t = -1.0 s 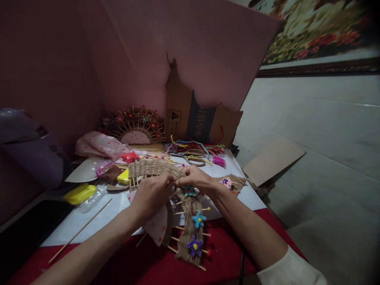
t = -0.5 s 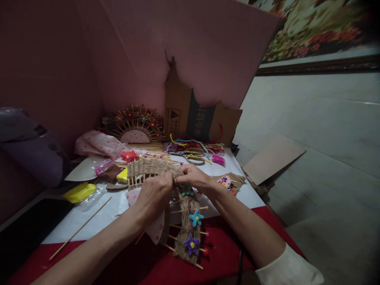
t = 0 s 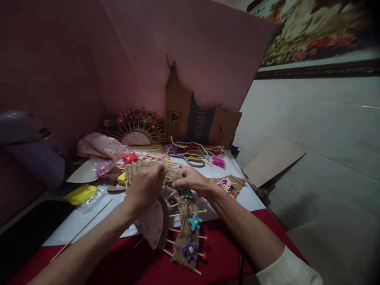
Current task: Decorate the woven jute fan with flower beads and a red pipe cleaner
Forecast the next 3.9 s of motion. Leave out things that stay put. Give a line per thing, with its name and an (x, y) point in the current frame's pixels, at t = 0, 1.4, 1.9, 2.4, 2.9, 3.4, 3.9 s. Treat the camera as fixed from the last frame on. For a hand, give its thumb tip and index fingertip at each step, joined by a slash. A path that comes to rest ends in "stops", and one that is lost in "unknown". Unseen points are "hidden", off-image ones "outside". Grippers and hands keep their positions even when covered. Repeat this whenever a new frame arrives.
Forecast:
left hand: (160, 170)/(160, 173) (151, 164)/(151, 167) (167, 183)/(168, 187) (148, 167)/(147, 169) (167, 185)/(169, 186) (167, 185)/(167, 188) (164, 181)/(166, 183)

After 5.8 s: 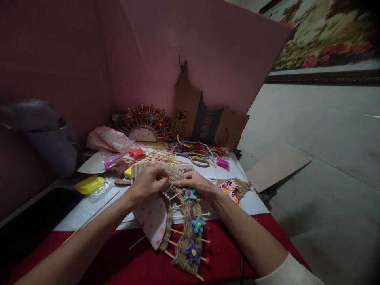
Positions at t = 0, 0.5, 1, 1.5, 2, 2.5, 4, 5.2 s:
woven jute fan with flowers: (170, 202) (171, 201) (170, 198) (163, 192) (162, 191) (162, 191) (162, 180) (166, 182)
left hand: (166, 179)/(167, 182) (167, 183)/(175, 182) (162, 171)/(168, 172) (147, 151)/(147, 161) (145, 154)/(144, 160) (146, 155)/(145, 162) (145, 157)/(145, 160) (158, 172)/(158, 176)
right hand: (175, 184)/(179, 187) (179, 185)/(181, 185) (179, 185)/(182, 185) (182, 167)/(181, 171) (185, 177)/(186, 173) (183, 192)/(184, 178) (183, 169)/(176, 160) (173, 162)/(172, 165)

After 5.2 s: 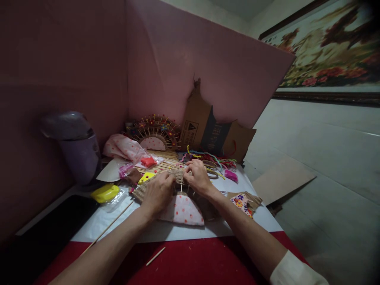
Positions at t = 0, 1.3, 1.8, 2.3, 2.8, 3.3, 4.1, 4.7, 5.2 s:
left hand: (172, 182)/(172, 186) (180, 188)/(179, 187) (180, 189)/(179, 186) (181, 189)/(180, 185) (182, 190)/(180, 186) (183, 190)/(180, 185) (177, 175)/(177, 177) (186, 180)/(184, 185) (191, 190)/(184, 189)

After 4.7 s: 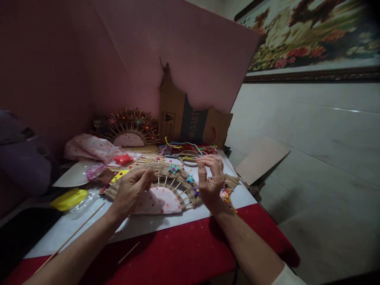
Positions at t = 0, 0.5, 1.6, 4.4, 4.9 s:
left hand: (156, 174)/(156, 178) (162, 182)/(155, 182) (172, 190)/(174, 195) (173, 169)/(187, 159) (203, 183)/(200, 173)
right hand: (202, 164)/(198, 166) (193, 170)/(190, 172) (187, 191)/(175, 184) unknown

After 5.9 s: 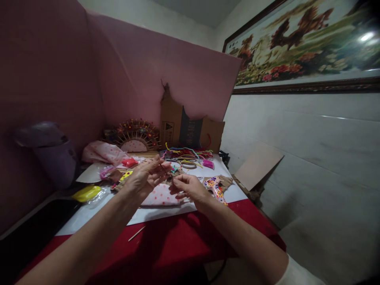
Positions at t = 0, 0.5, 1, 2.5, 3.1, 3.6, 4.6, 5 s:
floral patterned glue gun: (214, 186) (214, 186) (214, 186) (214, 186) (215, 186) (221, 182) (235, 172) (224, 172)
thin dark red pipe cleaner: (168, 176) (172, 178) (171, 187) (162, 183) (152, 186) (152, 192) (156, 211) (158, 221)
left hand: (163, 158)/(162, 161) (162, 164)/(162, 166) (163, 168)/(162, 170) (155, 166)/(156, 167) (147, 169)/(147, 168) (151, 172)/(150, 174) (160, 200)/(159, 207) (160, 195)/(159, 200)
right hand: (173, 178)/(174, 183) (176, 171)/(172, 173) (170, 179)/(167, 182) (196, 165)/(193, 171) (216, 196)/(216, 188) (218, 187)/(223, 183) (232, 175)/(231, 173) (219, 174)/(218, 174)

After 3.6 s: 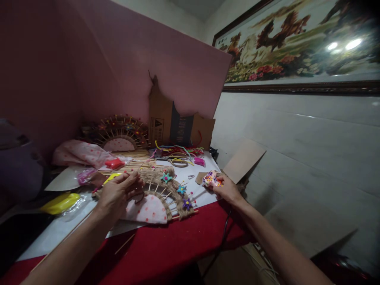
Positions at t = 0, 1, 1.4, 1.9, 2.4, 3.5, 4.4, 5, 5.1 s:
floral patterned glue gun: (213, 180) (227, 170) (216, 170) (197, 170) (167, 161) (157, 164) (155, 162) (152, 161) (152, 161)
thin dark red pipe cleaner: (141, 196) (146, 218) (148, 229) (152, 213) (152, 209) (147, 214) (142, 216) stops
left hand: (139, 175)/(138, 177) (151, 207)/(149, 215) (150, 201)/(149, 206) (157, 186)/(155, 193) (160, 191)/(159, 201) (157, 197)/(157, 207) (156, 197)/(156, 208) stops
right hand: (210, 185)/(214, 180) (223, 173)/(222, 171) (211, 172)/(210, 172) (189, 176)/(192, 190) (162, 168)/(168, 179) (154, 170)/(164, 177) (155, 168)/(163, 176) stops

